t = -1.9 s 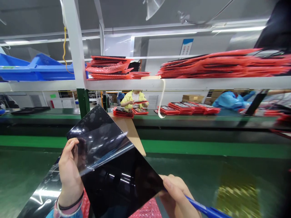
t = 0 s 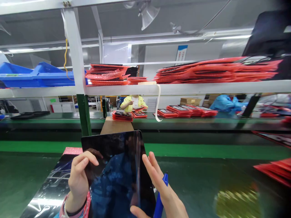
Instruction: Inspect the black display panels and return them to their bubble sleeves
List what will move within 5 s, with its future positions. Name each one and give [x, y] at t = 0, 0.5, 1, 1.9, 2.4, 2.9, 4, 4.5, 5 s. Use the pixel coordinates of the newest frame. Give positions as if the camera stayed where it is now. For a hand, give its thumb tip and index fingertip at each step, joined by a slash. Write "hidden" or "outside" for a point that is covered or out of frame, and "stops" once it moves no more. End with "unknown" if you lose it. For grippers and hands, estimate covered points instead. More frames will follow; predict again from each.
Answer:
black display panel with clear film: [117, 179] [125, 181] [134, 184] [146, 182] [154, 184] [146, 182] [140, 181] [141, 181] [137, 178]
blue pen: [161, 199] [198, 207] [193, 193] [183, 171] [189, 171] [187, 171] [201, 174] [199, 170] [192, 168]
left hand: [88, 158]/[97, 167] [102, 171]/[107, 177] [115, 170]/[113, 157] unknown
right hand: [137, 197]/[151, 169] [155, 190]/[160, 193] [167, 178]/[177, 185] [162, 163]/[168, 157] [173, 166]/[179, 160] [166, 162]/[172, 157] [165, 157]/[172, 153] [167, 159]/[171, 153] unknown

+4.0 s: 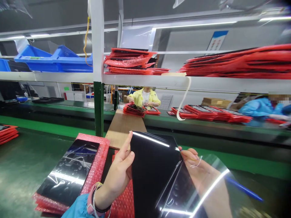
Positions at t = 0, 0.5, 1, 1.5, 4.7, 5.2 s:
black display panel with clear film: [157, 179] [157, 178] [156, 175] [154, 178] [191, 180] [140, 191]
blue pen: [239, 187] [234, 181] [224, 177] [215, 173] hidden [203, 182]
left hand: [135, 150]/[132, 134] [136, 150]/[133, 136] [132, 149]/[134, 136] [123, 145]/[131, 138] [162, 192]/[163, 166] [132, 188]/[131, 170]

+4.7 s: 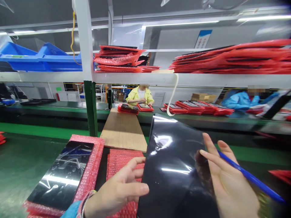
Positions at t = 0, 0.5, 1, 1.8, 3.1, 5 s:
black display panel with clear film: [176, 173] [138, 190] [133, 193] [136, 196] [66, 169] [66, 169]
black display panel with clear film: hidden hidden hidden hidden [133, 193] [128, 150]
red bubble sleeve: [124, 176] [124, 176] [124, 176] [142, 199] [78, 135] [78, 135]
blue pen: hidden [191, 173] [170, 198] [179, 199] [163, 200] [226, 181]
left hand: [151, 187]/[153, 161] [125, 186]/[125, 168] [117, 181]/[112, 181] [120, 172]/[118, 166] [112, 184]/[110, 169] [110, 147]/[100, 132]

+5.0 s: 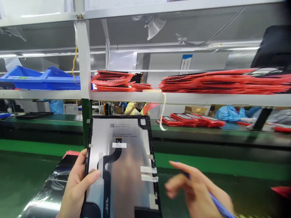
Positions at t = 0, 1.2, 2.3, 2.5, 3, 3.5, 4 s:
black display panel with clear film: [121, 170] [124, 176] [134, 159] [148, 173] [142, 167] [153, 168] [119, 160]
blue pen: [216, 203] [203, 204] [185, 184] [186, 187] [190, 194] [220, 207] [172, 198]
left hand: [103, 166]/[95, 150] [109, 163]/[103, 149] [115, 175]/[126, 160] [115, 177]/[136, 174] outside/[147, 217] [113, 157]/[112, 164] [82, 158]/[83, 162]
right hand: [194, 177]/[172, 168] [157, 175]/[154, 169] [164, 159]/[149, 156] unknown

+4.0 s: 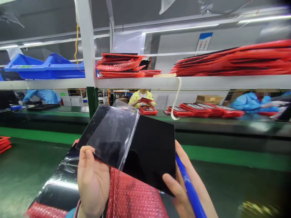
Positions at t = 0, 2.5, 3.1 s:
black display panel with clear film: [130, 148] [133, 152] [133, 155]
blue pen: [190, 188] hidden [200, 202]
left hand: [91, 146]/[92, 150] [87, 140]/[90, 138] [87, 138]/[89, 139]

